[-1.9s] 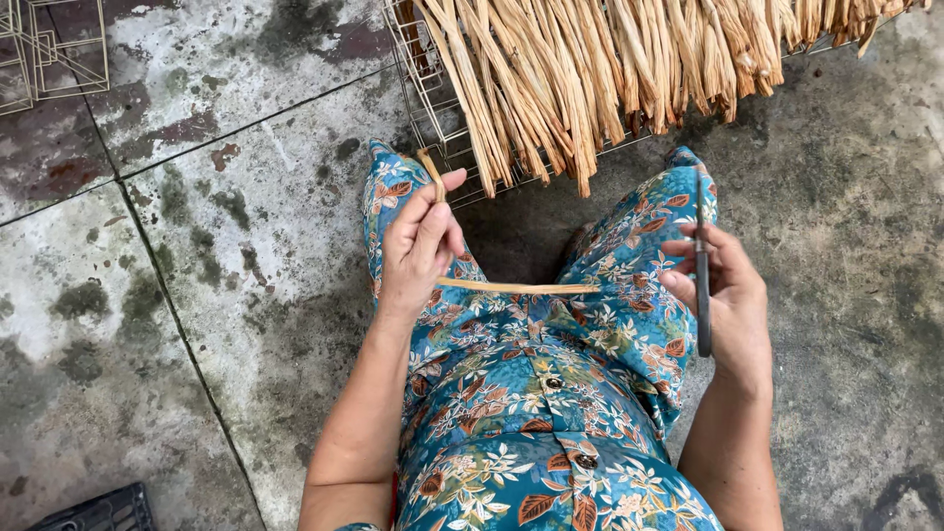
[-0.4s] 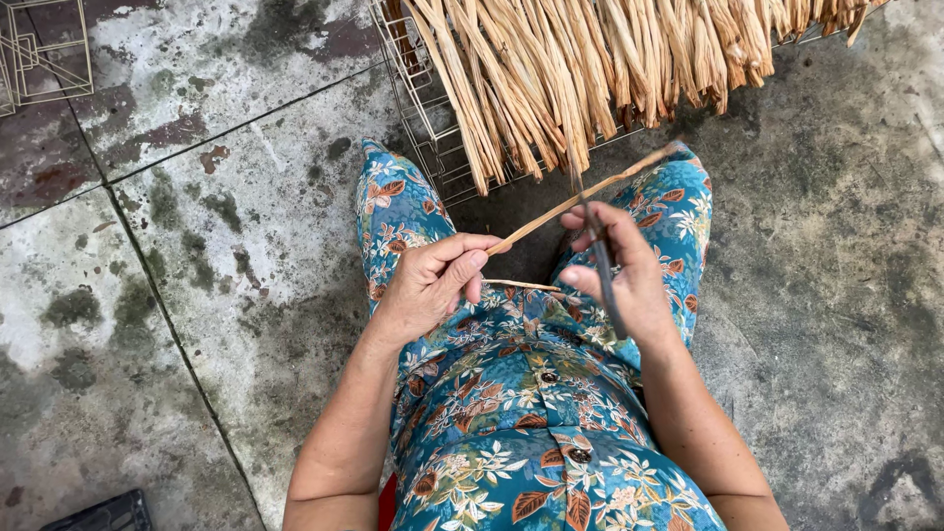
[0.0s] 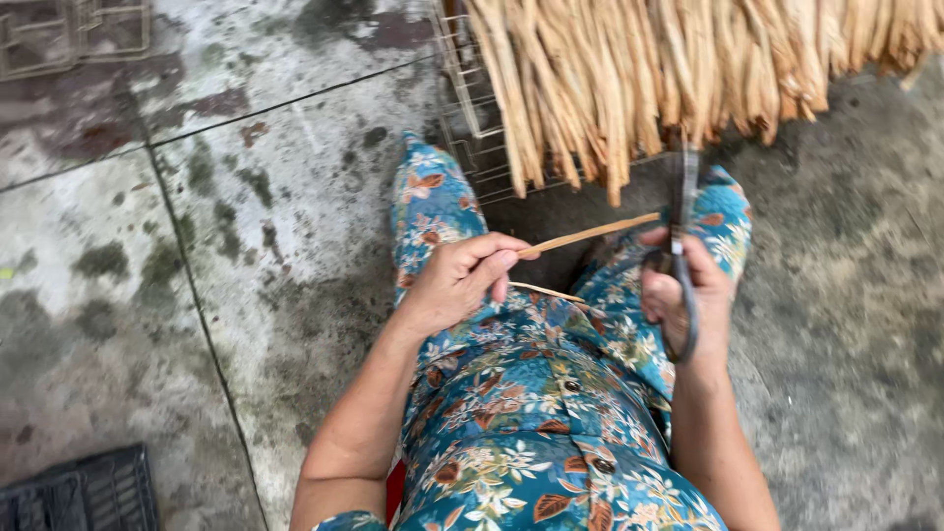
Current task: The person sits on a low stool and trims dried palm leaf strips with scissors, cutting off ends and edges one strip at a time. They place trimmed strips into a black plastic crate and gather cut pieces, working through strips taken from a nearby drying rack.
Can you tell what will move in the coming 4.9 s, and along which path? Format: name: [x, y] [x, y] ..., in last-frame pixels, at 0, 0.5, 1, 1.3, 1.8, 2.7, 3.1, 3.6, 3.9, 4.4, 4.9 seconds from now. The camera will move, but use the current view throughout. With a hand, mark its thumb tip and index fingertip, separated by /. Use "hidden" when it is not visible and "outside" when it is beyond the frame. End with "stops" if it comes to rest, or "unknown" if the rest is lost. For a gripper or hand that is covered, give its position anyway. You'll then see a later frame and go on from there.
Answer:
large metal scissors: [680, 243] [577, 297] [586, 285] [581, 282] [583, 226] [341, 232] [272, 242] [297, 222] [331, 227] [361, 248] [318, 249]
black plastic crate: [86, 496] [86, 496] [86, 496] [86, 496] [86, 496] [86, 496] [86, 496] [86, 496] [86, 496] [52, 513] [49, 475]
dried palm leaf strip: [528, 254] [536, 230] [535, 239] [526, 232] [503, 218] [167, 310] [182, 269] [235, 232] [267, 237] [301, 238] [246, 255]
left hand: [516, 254]/[534, 255] [540, 224]/[564, 226] [532, 212]/[548, 205] [548, 218]/[555, 208] [511, 225]/[484, 156] [213, 335]/[218, 316] [210, 320]/[215, 303] [101, 465]/[67, 493] [98, 464]/[55, 491] [96, 442]/[55, 469] [133, 425]/[122, 428]
right hand: [644, 278]/[653, 236] [537, 328]/[548, 281] [550, 334]/[550, 292] [545, 342]/[553, 340] [531, 271]/[540, 233] [336, 274]/[336, 247] [275, 276]/[271, 265] [304, 265]/[297, 248] [335, 270]/[326, 251] [360, 277]/[360, 256] [314, 290]/[309, 269]

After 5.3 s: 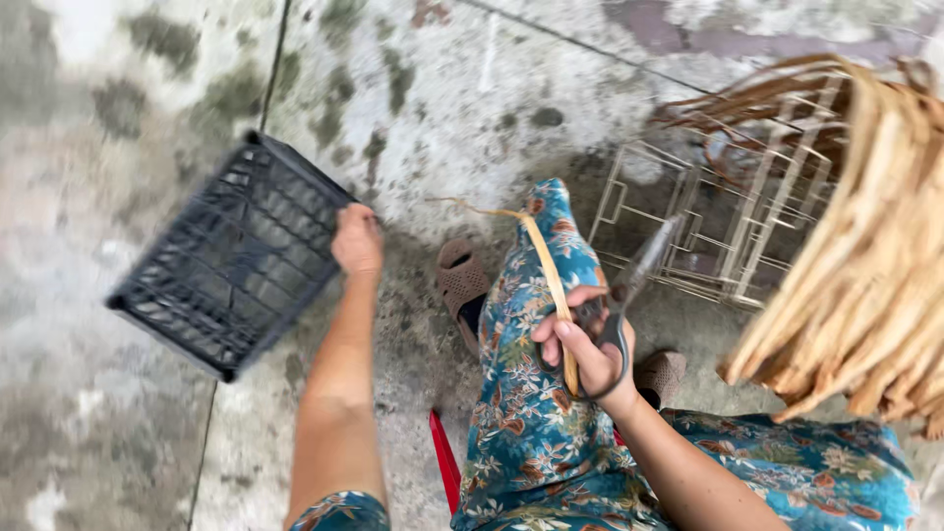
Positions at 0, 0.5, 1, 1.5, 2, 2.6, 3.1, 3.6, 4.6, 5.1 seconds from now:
large metal scissors: [617, 302] [720, 334] [586, 427] [825, 516] [733, 458] [707, 434] [763, 475] [790, 491] [805, 518] outside
black plastic crate: [236, 254] [494, 222] [577, 320] [577, 320] [507, 206] [516, 190] [545, 204] stops
dried palm leaf strip: [534, 236] [699, 304] [571, 437] [653, 268] [533, 229] [589, 256] stops
dried palm leaf strip: hidden hidden hidden hidden hidden hidden hidden [859, 283] outside outside
left hand: [368, 209]/[368, 204] [598, 208]/[598, 195] [550, 314]/[563, 271] [663, 114]/[646, 85] [540, 257]/[530, 260] [519, 258]/[515, 253] [733, 342]/[766, 343] [743, 373]/[779, 378] outside outside
right hand: [568, 327]/[573, 302] [672, 339]/[676, 318] [562, 466]/[562, 428] [779, 512]/[792, 488] [702, 464]/[708, 444] [683, 440]/[692, 421] [736, 470]/[745, 453] [764, 485]/[769, 466] [770, 517]/[789, 487] outside

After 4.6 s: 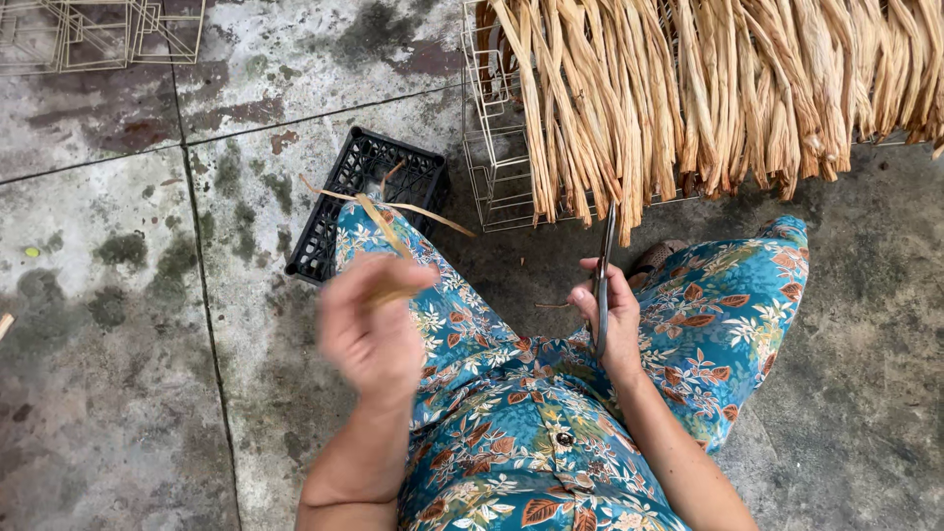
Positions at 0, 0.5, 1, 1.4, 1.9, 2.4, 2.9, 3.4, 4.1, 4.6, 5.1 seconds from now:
large metal scissors: [603, 277] [612, 319] [619, 330] [625, 338] [628, 343] [648, 328] [856, 375] [773, 348] [677, 303] [650, 319] [652, 315]
dried palm leaf strip: [386, 236] [472, 262] [486, 291] [496, 299] [499, 308] [513, 302] [587, 300] [523, 281] [422, 344] [470, 353] [479, 354]
left hand: [394, 299]/[380, 266] [559, 279]/[565, 257] [594, 301]/[591, 284] [606, 312]/[599, 299] [613, 317]/[606, 307] [622, 321]/[621, 305] [582, 298]/[611, 309] [355, 202]/[371, 176] [396, 217]/[422, 199] [518, 298]/[538, 294] [527, 308]/[547, 307]
right hand: [574, 290]/[583, 264] [567, 366]/[605, 282] [572, 367]/[620, 288] [579, 385]/[621, 300] [585, 382]/[622, 310] [596, 347]/[622, 306] [771, 395]/[791, 352] [726, 358]/[736, 325] [647, 331]/[680, 290] [616, 361]/[637, 293] [614, 346]/[630, 306]

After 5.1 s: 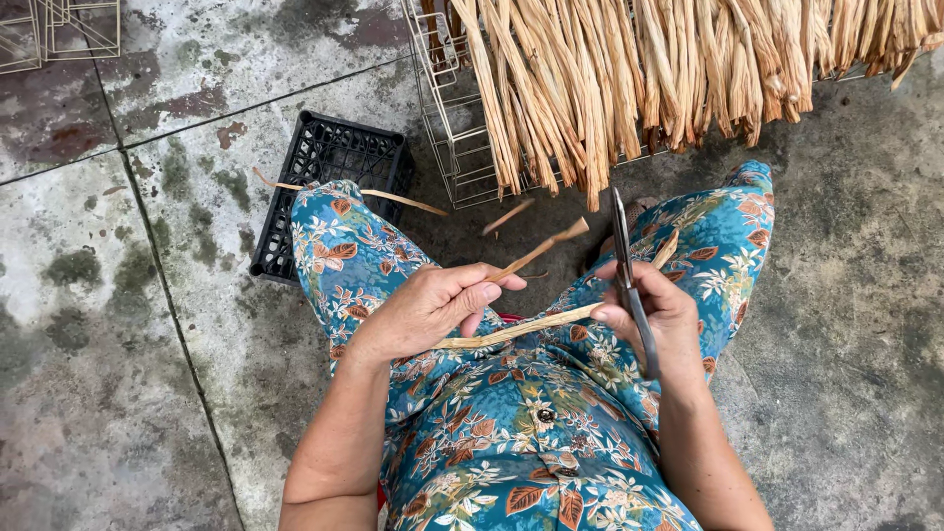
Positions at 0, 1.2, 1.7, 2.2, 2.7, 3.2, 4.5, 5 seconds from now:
large metal scissors: [627, 280] [513, 273] [548, 246] [541, 246] [539, 244] [548, 233] [627, 226] [735, 211]
dried palm leaf strip: [450, 344] [405, 221] [199, 141] [253, 129] [332, 166] [312, 152] stops
dried palm leaf strip: hidden hidden hidden hidden [482, 47] [462, 9] [451, 157] [487, 241]
left hand: [496, 289]/[518, 285] [433, 218]/[449, 210] [186, 110]/[219, 101] [168, 92]/[183, 109] [325, 100]/[324, 89] [491, 55]/[469, 56] [471, 178]/[478, 164] [509, 264]/[515, 256]
right hand: [591, 316]/[605, 273] [501, 296]/[504, 272] [533, 257]/[542, 239] [528, 260]/[536, 241] [528, 254]/[535, 235] [537, 247]/[543, 227] [595, 235]/[603, 212] [646, 236]/[673, 199]

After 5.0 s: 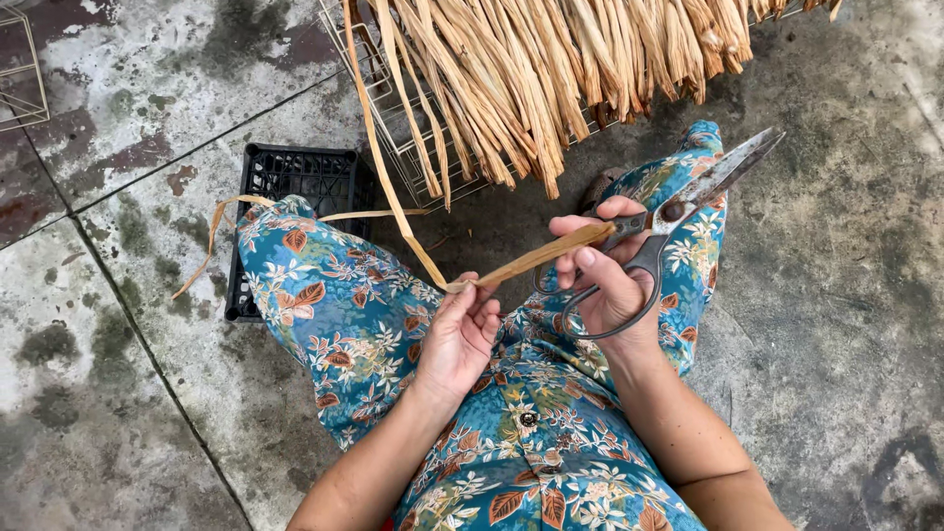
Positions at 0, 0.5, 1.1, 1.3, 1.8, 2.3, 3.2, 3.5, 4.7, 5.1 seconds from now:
large metal scissors: [667, 217] [640, 235] [557, 287] [544, 297] [550, 304] [561, 301] [870, 283] [861, 277] [614, 289] [604, 299]
dried palm leaf strip: [435, 274] [426, 282] [415, 255] [415, 256] [413, 266] [421, 274] [556, 278] [508, 280] [447, 390] [444, 391]
left hand: [466, 288]/[472, 279] [454, 310]/[459, 315] [503, 274]/[497, 254] [504, 277]/[500, 260] [513, 279]/[503, 272] [524, 290]/[513, 276] [351, 234]/[363, 220] [249, 246]/[257, 218] [477, 315]/[496, 296] [470, 310]/[490, 289]
right hand: [585, 254]/[608, 210] [561, 280]/[586, 234] [514, 339]/[544, 242] [508, 355]/[534, 259] [512, 347]/[526, 274] [517, 330]/[539, 280] [792, 297]/[804, 276] [800, 282]/[818, 265] [592, 334]/[594, 264] [590, 346]/[579, 283]

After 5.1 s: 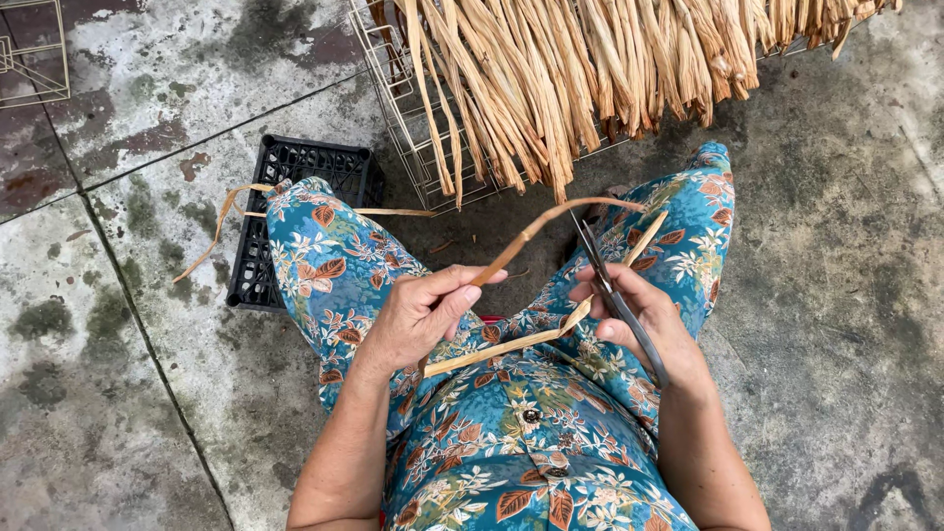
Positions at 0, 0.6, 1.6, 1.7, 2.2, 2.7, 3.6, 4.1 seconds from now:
large metal scissors: [609, 289] [620, 275] [529, 277] [535, 271] [546, 250] [546, 251] [539, 251] [552, 249]
dried palm leaf strip: [450, 364] [439, 366] [366, 232] [338, 228] [221, 165] [233, 173] [283, 174] [283, 174]
dried palm leaf strip: [426, 96] [426, 96] [426, 96] [426, 96] [426, 96] [426, 96] [406, 58] [394, 69]
left hand: [478, 291]/[498, 273] [481, 292]/[500, 280] [428, 234]/[435, 216] [384, 220]/[383, 197] [256, 156]/[221, 126] [207, 157]/[181, 163] [445, 165]/[447, 142] [397, 222]/[392, 190]
right hand: [594, 333]/[584, 275] [598, 304]/[593, 274] [516, 301]/[519, 275] [522, 293]/[525, 270] [528, 264]/[535, 252] [529, 265]/[535, 252] [526, 265]/[529, 251] [537, 264]/[540, 248]

